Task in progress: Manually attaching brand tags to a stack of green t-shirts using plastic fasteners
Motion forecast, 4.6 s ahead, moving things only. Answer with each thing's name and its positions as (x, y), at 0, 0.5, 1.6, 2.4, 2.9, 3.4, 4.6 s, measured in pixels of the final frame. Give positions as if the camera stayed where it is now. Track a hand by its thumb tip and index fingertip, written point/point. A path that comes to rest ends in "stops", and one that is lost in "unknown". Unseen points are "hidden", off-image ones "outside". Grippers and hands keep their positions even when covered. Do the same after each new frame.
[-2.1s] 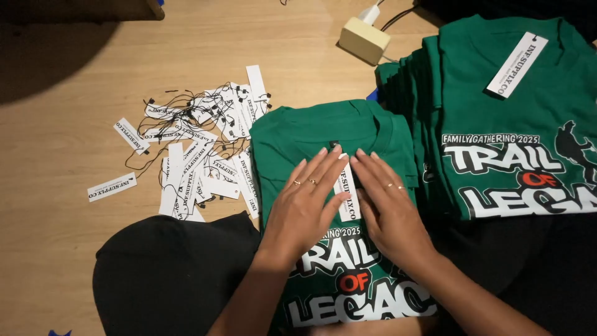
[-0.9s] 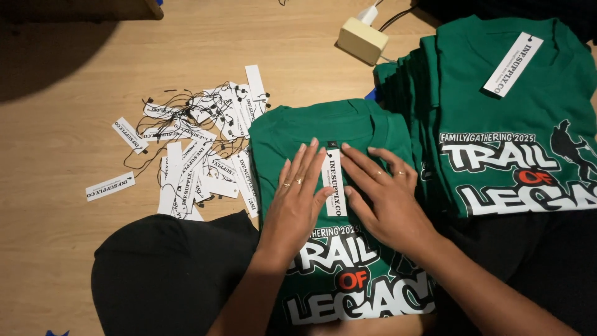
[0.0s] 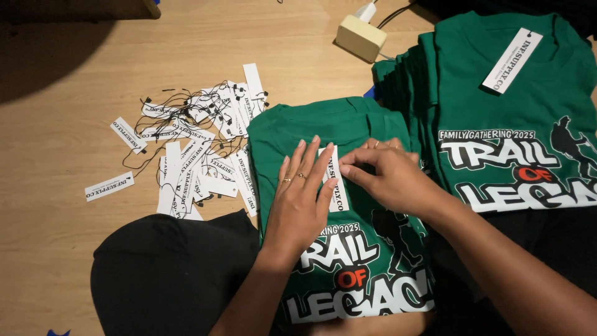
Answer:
left hand: (334, 181)/(331, 146) (335, 181)/(332, 146) (334, 181)/(332, 145) (311, 164)/(298, 130) (325, 204)/(294, 171) (281, 197)/(264, 172) (268, 139)/(261, 135)
right hand: (345, 170)/(342, 167) (352, 185)/(361, 170) (354, 188)/(367, 174) (363, 152)/(374, 114) (347, 205)/(364, 164) (392, 190)/(402, 161) (393, 132)/(403, 117)

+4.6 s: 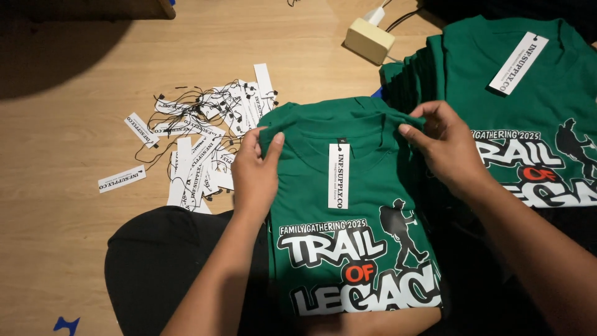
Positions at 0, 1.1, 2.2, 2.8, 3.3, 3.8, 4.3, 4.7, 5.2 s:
green printed t-shirt: (347, 213) (349, 211) (423, 151) (515, 124) (523, 125) (539, 116) stops
white brand tag with black string: (339, 175) (340, 173) (421, 98) (525, 73) (554, 66) stops
left hand: (279, 134)/(272, 131) (295, 169)/(263, 144) (369, 118)/(363, 72) (474, 105)/(467, 50) (538, 151)/(505, 83) (388, 149)/(361, 114) (336, 172)/(336, 135) (258, 157)/(255, 153) (255, 152)/(255, 156)
right hand: (400, 130)/(410, 116) (377, 163)/(400, 156) (495, 129)/(515, 66) (592, 99)/outside (534, 94)/(570, 62) (422, 135)/(424, 96) (366, 179)/(364, 144) (356, 189)/(357, 150) (352, 191)/(353, 150)

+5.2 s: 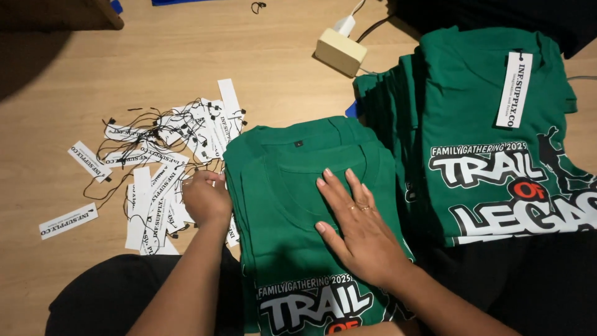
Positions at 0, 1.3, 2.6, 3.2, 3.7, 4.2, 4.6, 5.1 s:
green printed t-shirt: (317, 252) (317, 252) (317, 252) (317, 252) (317, 252) (330, 244) stops
white brand tag with black string: hidden (301, 246) hidden (235, 210) stops
left hand: (218, 176)/(218, 180) (309, 216)/(304, 202) (283, 196)/(290, 167) (344, 209)/(338, 196) (310, 181)/(310, 177) (303, 174)/(303, 173) (304, 167)/(301, 168) (313, 172)/(309, 172)
right hand: (320, 227)/(319, 182) (317, 216)/(305, 192) (338, 200)/(331, 197) (344, 181)/(349, 191) (326, 182)/(331, 164) (323, 174)/(323, 168) (327, 166)/(323, 162) (323, 171)/(321, 166)

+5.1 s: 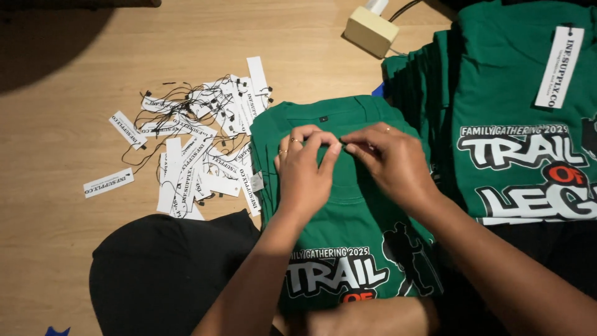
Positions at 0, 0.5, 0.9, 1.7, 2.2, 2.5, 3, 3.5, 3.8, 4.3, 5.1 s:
right hand: (347, 148)/(345, 142) (351, 147)/(350, 142) (348, 150)/(353, 144) (349, 151)/(355, 146) (351, 155)/(354, 147) (354, 153)/(356, 148) (352, 153)/(356, 147) (357, 152)/(355, 150) (359, 155)/(356, 149) (351, 158)/(351, 155) (355, 152)/(358, 150)

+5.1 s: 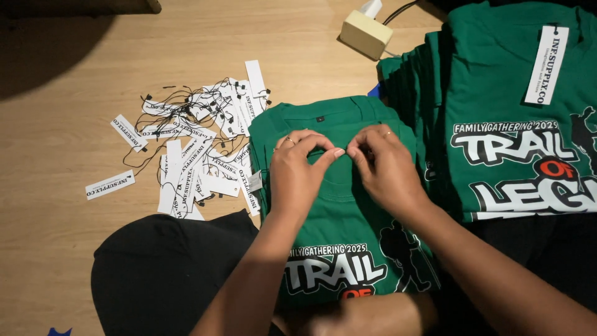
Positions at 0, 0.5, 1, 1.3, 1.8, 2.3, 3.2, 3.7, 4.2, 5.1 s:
white brand tag with black string: (255, 181) (254, 181) (255, 181) (269, 196) (293, 223) (330, 203) (348, 182) (354, 182) (342, 185) (349, 178)
left hand: (340, 153)/(332, 152) (341, 153)/(335, 146) (341, 154)/(332, 152) (331, 159)/(312, 160) (337, 163)/(333, 177) (347, 171)/(341, 143) (342, 156)/(342, 149) (341, 168)/(341, 149) (338, 154)/(336, 146) (349, 182)/(354, 167)
right hand: (351, 150)/(354, 148) (353, 146)/(354, 144) (352, 149)/(351, 143) (353, 145)/(352, 138) (385, 121)/(386, 112) (378, 145)/(378, 137) (371, 167)/(370, 163) (370, 168)/(366, 160) (366, 174)/(363, 168) (383, 168)/(377, 160)

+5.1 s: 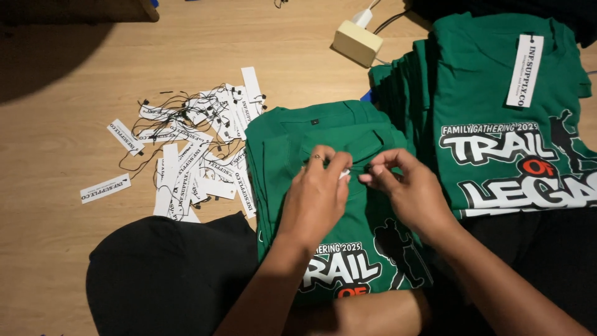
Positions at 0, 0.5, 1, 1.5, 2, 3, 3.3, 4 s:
white brand tag with black string: (343, 177) (340, 201) (337, 204) (334, 205) stops
left hand: (344, 182)/(348, 167) (344, 177)/(337, 169) (348, 194)/(352, 178) (352, 189)/(353, 185) (354, 187)/(355, 181) (351, 183)/(351, 179) stops
right hand: (376, 168)/(370, 160) (372, 172)/(371, 162) (369, 181)/(370, 168) (383, 181)/(377, 178) (358, 177)/(351, 158) (357, 195)/(373, 179) (360, 201)/(367, 173) (367, 172)/(355, 165)

